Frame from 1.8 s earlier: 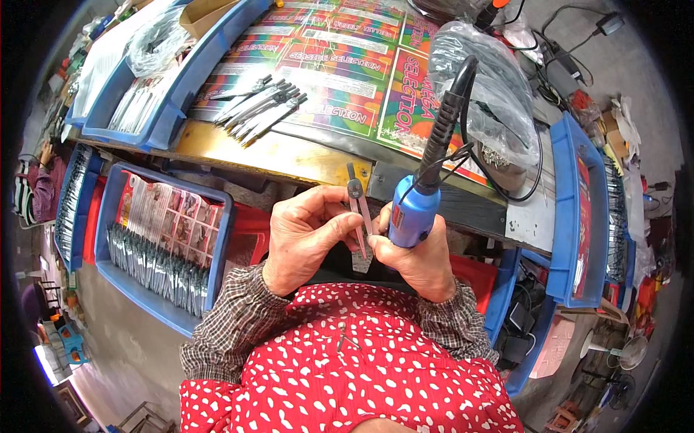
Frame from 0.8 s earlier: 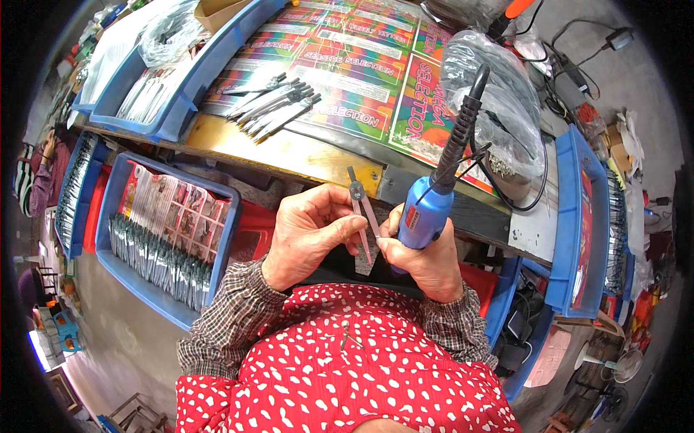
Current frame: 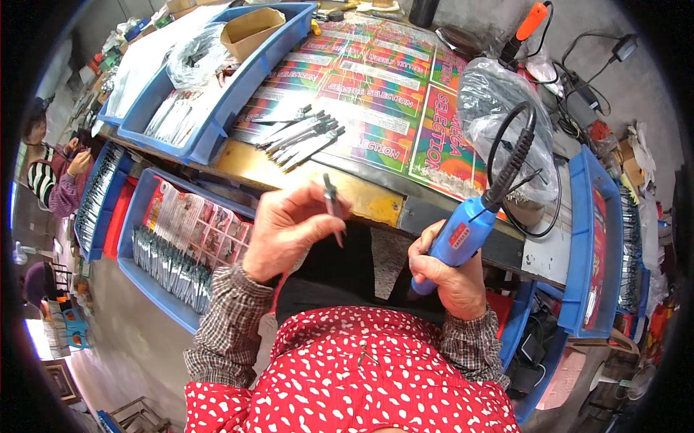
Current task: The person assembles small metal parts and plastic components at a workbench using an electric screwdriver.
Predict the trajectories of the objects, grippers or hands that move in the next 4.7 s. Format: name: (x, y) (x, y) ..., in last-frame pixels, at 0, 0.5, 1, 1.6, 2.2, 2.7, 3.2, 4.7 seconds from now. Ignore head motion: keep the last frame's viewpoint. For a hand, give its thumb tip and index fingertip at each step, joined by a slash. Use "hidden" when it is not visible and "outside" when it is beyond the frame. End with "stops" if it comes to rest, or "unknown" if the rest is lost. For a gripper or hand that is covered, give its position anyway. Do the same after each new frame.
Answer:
blue electric screwdriver: (464, 231) (480, 217) (477, 221) (475, 223) (476, 223) (478, 224) stops
large bunch of drawing compasses: (292, 131) (292, 131) (302, 119) (302, 116) (311, 120) (314, 117) (313, 110) (260, 95)
left hand: (341, 223)/(343, 209) (280, 132)/(273, 120) (294, 131)/(285, 118) (296, 127)/(281, 111) (312, 130)/(298, 110) (316, 127)/(305, 108) (310, 120)/(307, 104) (288, 103)/(286, 92)
right hand: (413, 260)/(422, 248) (434, 244)/(440, 232) (431, 251)/(437, 236) (430, 250)/(435, 236) (430, 252)/(438, 234) (430, 252)/(438, 237) (432, 255)/(439, 238) (438, 249)/(448, 228)

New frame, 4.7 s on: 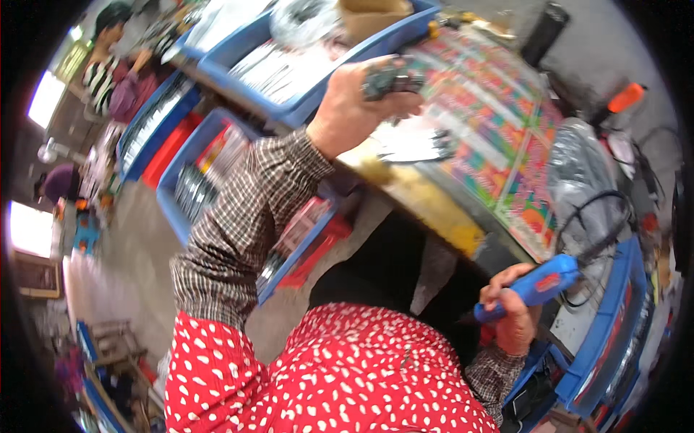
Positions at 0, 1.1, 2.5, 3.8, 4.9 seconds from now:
large bunch of drawing compasses: (388, 82) (235, 236) hidden hidden hidden
small bunch of drawing compasses: (414, 146) (414, 146) (414, 146) (432, 154) (226, 190)
left hand: (412, 101)/(411, 89) (234, 245)/(233, 224) (371, 181)/(377, 151) (426, 160)/(435, 139) (236, 194)/(236, 185)
right hand: (500, 291)/(512, 274) (511, 286)/(517, 272) (496, 288)/(507, 274) (486, 294)/(498, 281) (502, 290)/(510, 274)

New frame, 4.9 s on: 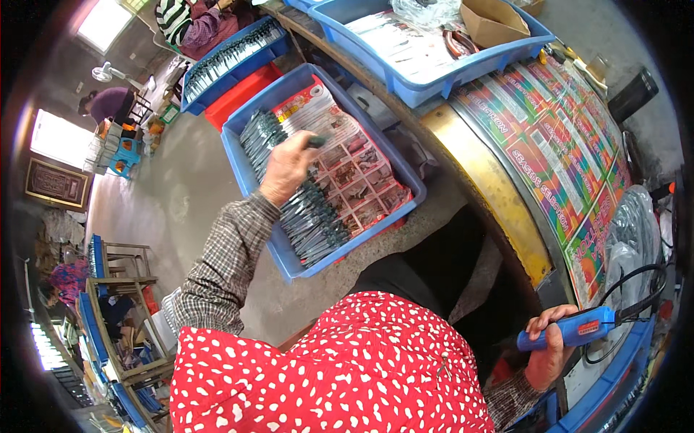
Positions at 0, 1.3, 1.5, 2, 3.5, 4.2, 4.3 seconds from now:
blue electric screwdriver: (583, 326) (583, 328) (582, 328) (583, 325) hidden (662, 285) (660, 288)
small bunch of drawing compasses: (308, 144) (272, 146) hidden hidden hidden hidden hidden
left hand: (318, 151)/(320, 143) (276, 153)/(273, 146) (274, 150)/(270, 142) (278, 149)/(283, 135) (472, 177)/(487, 171) (469, 175)/(477, 163) (467, 175)/(476, 162)

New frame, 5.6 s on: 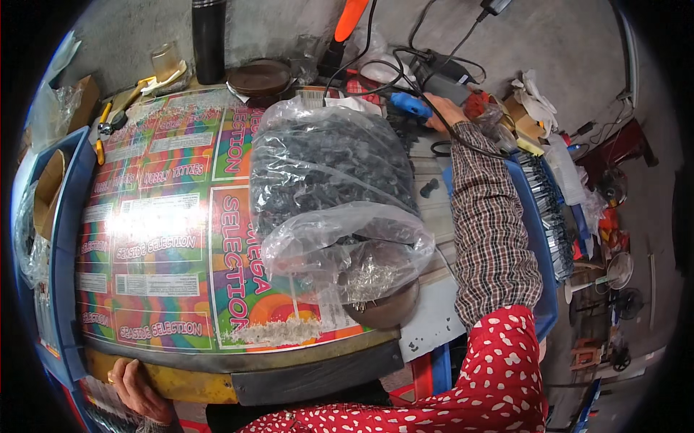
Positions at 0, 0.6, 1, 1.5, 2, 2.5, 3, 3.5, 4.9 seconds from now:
blue electric screwdriver: (412, 105) (389, 87) (388, 90) (404, 93) stops
blue tray with red printed liner: (523, 238) (523, 238) (523, 238) (523, 238) (523, 238) (523, 238) (523, 238) (523, 238) (518, 275)
left hand: (139, 380)/(129, 363) (140, 387)/(128, 368) (141, 382)/(128, 363) (139, 376)/(130, 356) (138, 372)/(127, 347) (138, 370)/(127, 347) (134, 372)/(125, 351) (130, 363)/(122, 344) (116, 344)/(111, 327)
right hand: (427, 124)/(423, 101) (409, 91)/(406, 82) (399, 113)/(403, 92) (409, 153)/(408, 125) (437, 198)/(430, 176) (408, 142)/(411, 136) (455, 128)/(456, 125) (482, 153)/(477, 135) (535, 319)/(526, 319)

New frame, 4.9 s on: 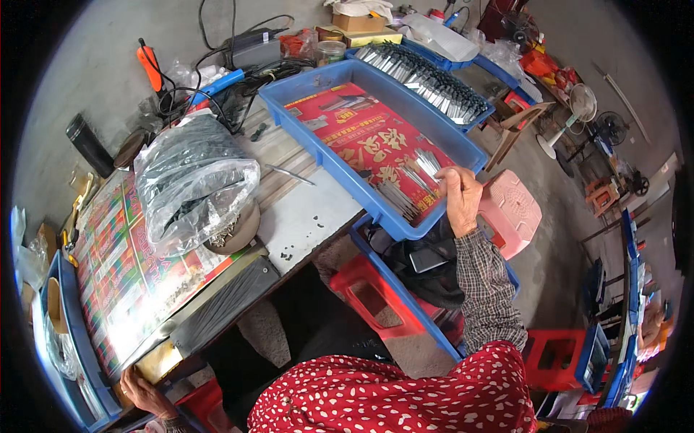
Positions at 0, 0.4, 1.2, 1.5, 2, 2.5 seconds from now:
blue tray with red printed liner: (369, 141) (356, 132) (339, 122) stops
left hand: (133, 376)/(127, 367) (134, 376)/(127, 366) (137, 376)/(131, 369) (138, 391)/(130, 376) (107, 399)/(100, 393) (95, 382)/(91, 378)
right hand: (443, 171)/(440, 178) (412, 153)/(413, 161) (389, 159)/(379, 146) (384, 156)/(371, 141) (402, 153)/(389, 141) (400, 146)/(392, 139)

